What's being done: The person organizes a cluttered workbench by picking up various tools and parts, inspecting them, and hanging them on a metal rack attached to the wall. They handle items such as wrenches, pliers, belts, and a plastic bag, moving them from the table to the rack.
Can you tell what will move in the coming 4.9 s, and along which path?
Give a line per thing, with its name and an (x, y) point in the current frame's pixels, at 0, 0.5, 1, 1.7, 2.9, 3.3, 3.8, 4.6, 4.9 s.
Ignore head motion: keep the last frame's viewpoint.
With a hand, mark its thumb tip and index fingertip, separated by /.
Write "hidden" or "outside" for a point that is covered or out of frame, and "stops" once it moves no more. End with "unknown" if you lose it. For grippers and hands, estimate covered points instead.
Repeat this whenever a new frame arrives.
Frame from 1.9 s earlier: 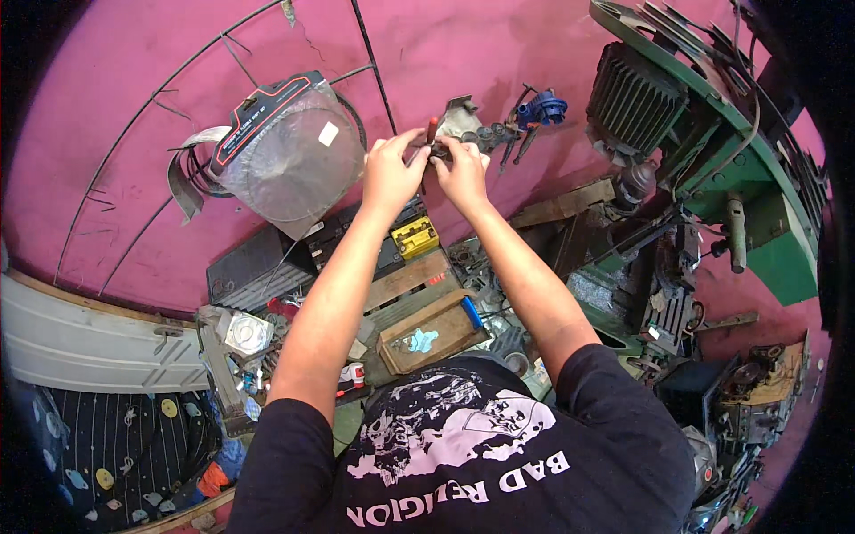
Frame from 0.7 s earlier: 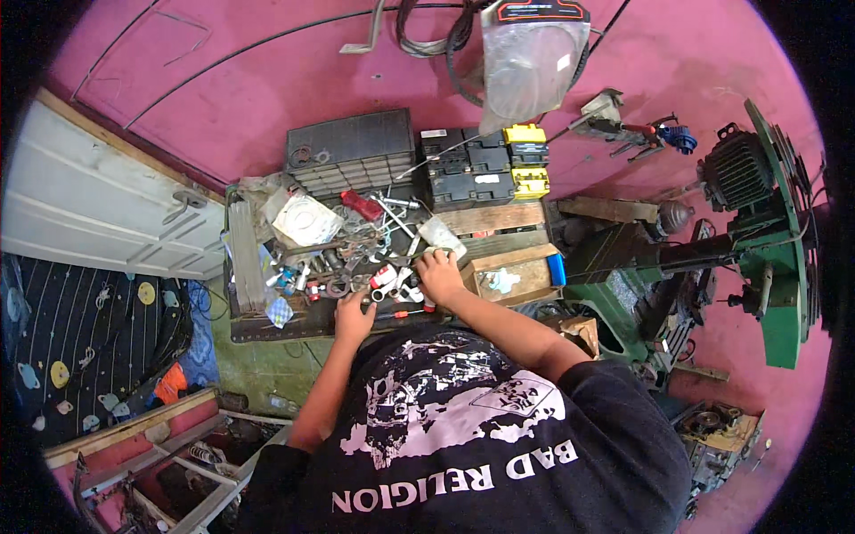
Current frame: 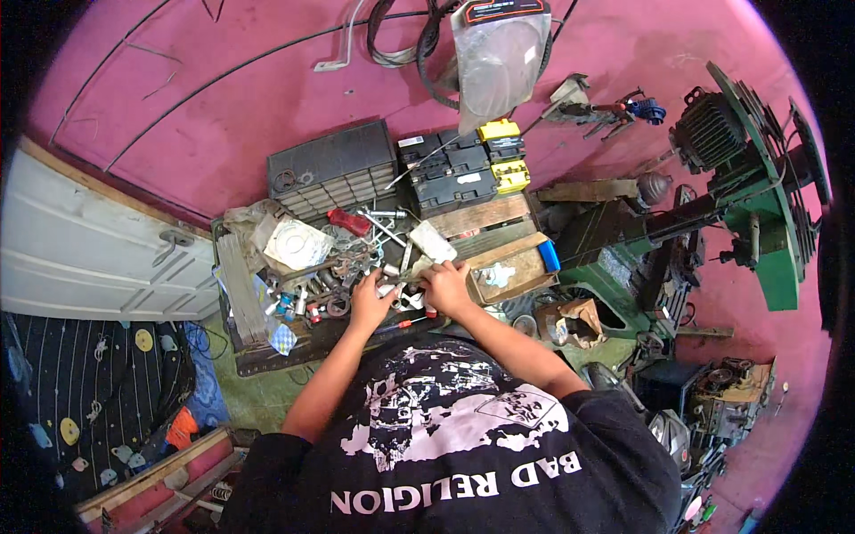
slim olive-green tool: hidden (439, 260) (606, 158) (606, 119) (597, 132) stops
silver socket wrench: hidden hidden hidden hidden hidden (362, 217) (411, 260) (659, 73) (607, 76)
left hand: (395, 291)/(379, 271) (425, 258)/(421, 248) (599, 194)/(608, 176) (608, 123)/(603, 110) (398, 252)/(390, 246) (367, 218)/(353, 209) (417, 264)/(408, 243) (666, 89)/(663, 68) (614, 82)/(608, 68)
right hand: (425, 286)/(424, 279) (449, 273)/(446, 262) (585, 188)/(591, 178) (587, 138)/(588, 133) (431, 279)/(422, 267) (396, 247)/(400, 244) (431, 270)/(431, 258) (642, 95)/(645, 86) (609, 95)/(606, 88)

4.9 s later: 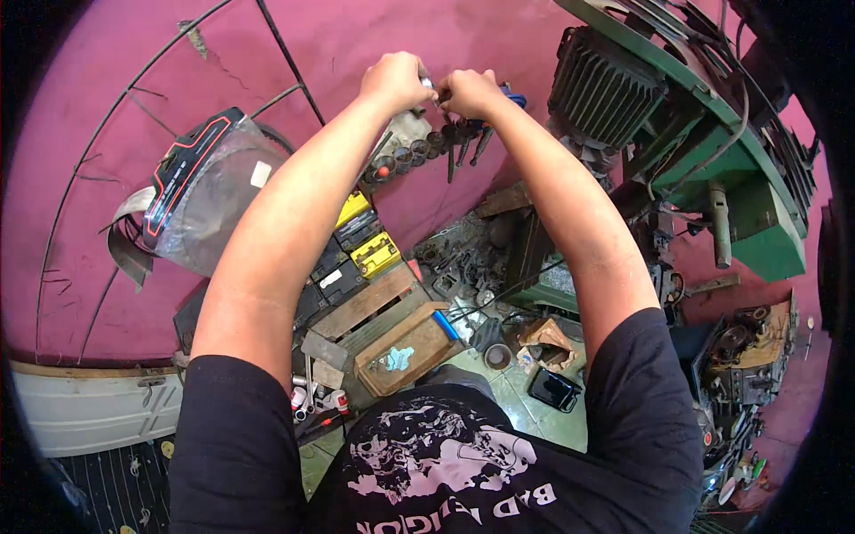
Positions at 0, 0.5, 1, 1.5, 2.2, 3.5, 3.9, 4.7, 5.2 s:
silver socket wrench: (429, 87) (439, 114) (447, 127) hidden hidden hidden hidden hidden hidden
dark metal hand tool: hidden hidden hidden hidden (241, 419) (400, 334) (451, 135) (435, 139) (448, 162)
left hand: (431, 95)/(420, 79) (436, 124)/(437, 107) (438, 131)/(447, 109) (337, 335)/(327, 316) (248, 411)/(235, 415) (367, 360)/(372, 352) (395, 132)/(417, 121) (398, 136)/(425, 123) (340, 156)/(343, 135)
right hand: (446, 107)/(444, 98) (463, 93)/(456, 85) (488, 113)/(486, 105) (376, 356)/(369, 346) (273, 385)/(266, 376) (424, 332)/(422, 311) (473, 150)/(483, 127) (440, 153)/(449, 147) (452, 250)/(459, 232)

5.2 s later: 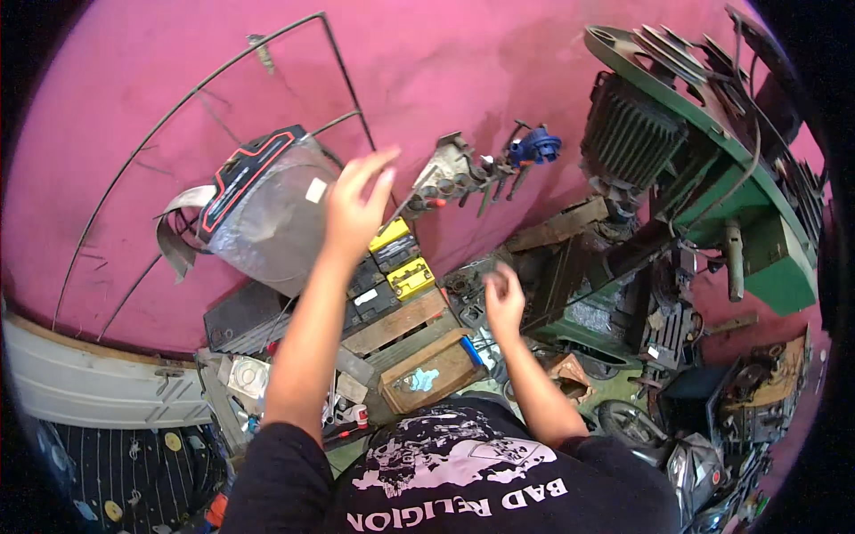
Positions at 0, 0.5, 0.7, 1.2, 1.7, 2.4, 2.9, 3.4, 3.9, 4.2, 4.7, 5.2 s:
bunch of engine gaskets: (287, 386) (287, 386) (287, 386) (287, 386) (287, 386) (289, 377) (284, 375) (270, 356) (288, 382) (325, 402) (319, 404) (296, 422)
left hand: (392, 182)/(396, 163) (358, 417)/(356, 411) (337, 430)/(328, 419) (321, 444)/(316, 430) (307, 431)/(302, 421) (311, 394)/(295, 373) (293, 380)/(289, 369) (266, 366)/(257, 355) (288, 397)/(280, 385) (323, 415)/(319, 414) (308, 412)/(302, 409) (282, 422)/(277, 420)
right hand: (484, 279)/(492, 263) (401, 376)/(395, 364) (374, 404)/(368, 393) (347, 415)/(343, 390) (341, 405)/(335, 393) (309, 376)/(298, 361) (302, 371)/(291, 356) (302, 348)/(295, 344) (302, 382)/(305, 372) (335, 402)/(348, 394) (344, 405)/(355, 376) (303, 416)/(301, 413)

